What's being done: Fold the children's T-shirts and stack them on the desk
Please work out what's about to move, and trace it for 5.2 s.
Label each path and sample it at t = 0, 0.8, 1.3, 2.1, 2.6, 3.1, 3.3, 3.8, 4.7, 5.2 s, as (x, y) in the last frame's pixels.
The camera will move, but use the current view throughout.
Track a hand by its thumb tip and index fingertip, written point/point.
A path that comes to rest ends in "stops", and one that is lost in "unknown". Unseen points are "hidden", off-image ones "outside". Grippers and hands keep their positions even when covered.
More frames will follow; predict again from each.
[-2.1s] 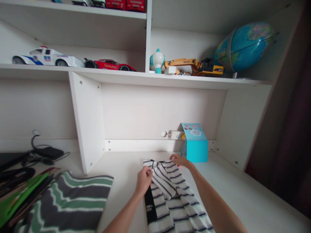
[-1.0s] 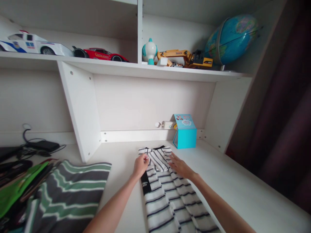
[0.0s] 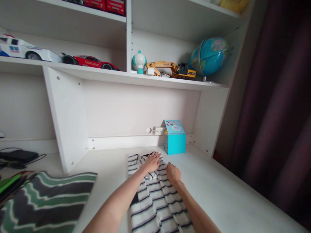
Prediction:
white T-shirt with black stripes: (156, 195) (159, 201) (161, 221) (151, 201) (151, 196) (151, 169) (142, 217) (148, 204) (142, 188) (144, 182)
left hand: (158, 162)/(160, 156) (163, 165)/(163, 157) outside (136, 177)/(135, 177) (132, 177)/(134, 172) (129, 156)/(135, 149) (114, 196)/(126, 184) outside (124, 191)/(125, 182) (129, 193)/(129, 183)

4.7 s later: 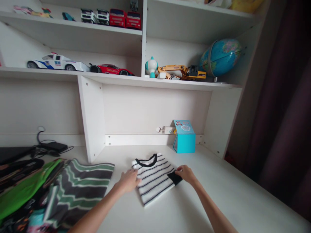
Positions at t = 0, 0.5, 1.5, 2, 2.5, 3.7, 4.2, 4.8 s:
white T-shirt with black stripes: (155, 177) (156, 172) (203, 183) (230, 189) stops
green and gray striped T-shirt: (79, 191) (79, 191) (79, 191) (79, 191) (86, 191) (167, 214) (202, 201) (176, 195)
left hand: (139, 179)/(139, 172) (143, 181)/(142, 173) (152, 192)/(155, 182) (152, 193)/(155, 185) (104, 165)/(107, 166) (149, 218)/(142, 220) unknown
right hand: (176, 172)/(177, 173) (175, 178)/(178, 179) unknown

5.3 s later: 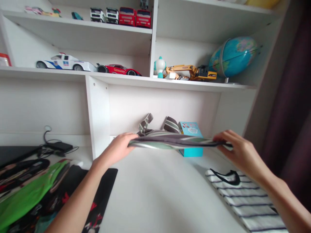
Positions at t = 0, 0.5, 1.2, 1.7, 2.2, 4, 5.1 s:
green and gray striped T-shirt: (168, 138) (160, 195) (159, 190) (157, 188) (158, 188) (161, 199) (169, 194)
left hand: (133, 149)/(140, 144) (154, 184)/(155, 173) (137, 167)/(139, 160) (114, 157)/(116, 152) (129, 166)/(126, 163) (116, 157)/(115, 157) (140, 162)/(142, 158)
right hand: (217, 146)/(215, 145) (187, 206)/(182, 189) (195, 169)/(192, 167) (198, 164)/(193, 160) (186, 168)/(186, 163) unknown

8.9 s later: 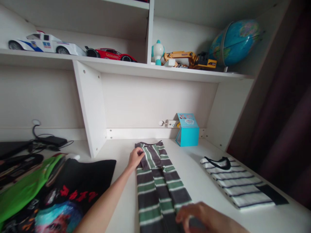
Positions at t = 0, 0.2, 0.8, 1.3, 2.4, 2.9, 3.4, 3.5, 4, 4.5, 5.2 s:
green and gray striped T-shirt: (159, 186) (160, 184) (154, 173) (153, 173) (160, 189) (165, 199) (166, 210) (174, 209) (160, 187) (161, 168) (166, 171)
left hand: (143, 153)/(143, 152) (145, 155)/(146, 152) (142, 157)/(142, 150) (146, 158)/(144, 150) (152, 161)/(144, 149) outside/(169, 229) outside (148, 182)/(149, 186) (141, 162)/(141, 160) (145, 145)/(145, 145) (181, 213)/(187, 193)

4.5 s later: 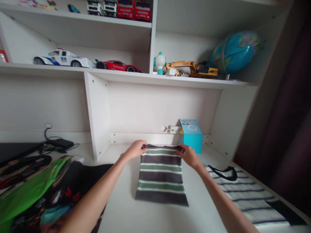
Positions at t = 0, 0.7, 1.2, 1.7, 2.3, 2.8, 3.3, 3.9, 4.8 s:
green and gray striped T-shirt: (161, 175) (169, 182) (182, 201) (192, 208) (281, 224) (264, 203) (258, 203) stops
black T-shirt with colorful print: (75, 193) (75, 193) (75, 193) (75, 193) (75, 193) (75, 193) (75, 193) (82, 196) (139, 177)
left hand: (146, 150)/(147, 150) (181, 224)/(188, 202) (150, 180)/(150, 177) (159, 192)/(160, 182) (215, 202)/(210, 175) (223, 196)/(213, 176) (139, 172)/(140, 167) (109, 167)/(111, 163) (182, 179)/(180, 179)
right hand: (178, 152)/(177, 149) (188, 181)/(182, 176) (186, 206)/(178, 201) (196, 192)/(194, 191) (263, 199)/(249, 186) (249, 187)/(244, 178) (226, 188)/(223, 184) (179, 180)/(176, 174) (188, 177)/(181, 173)

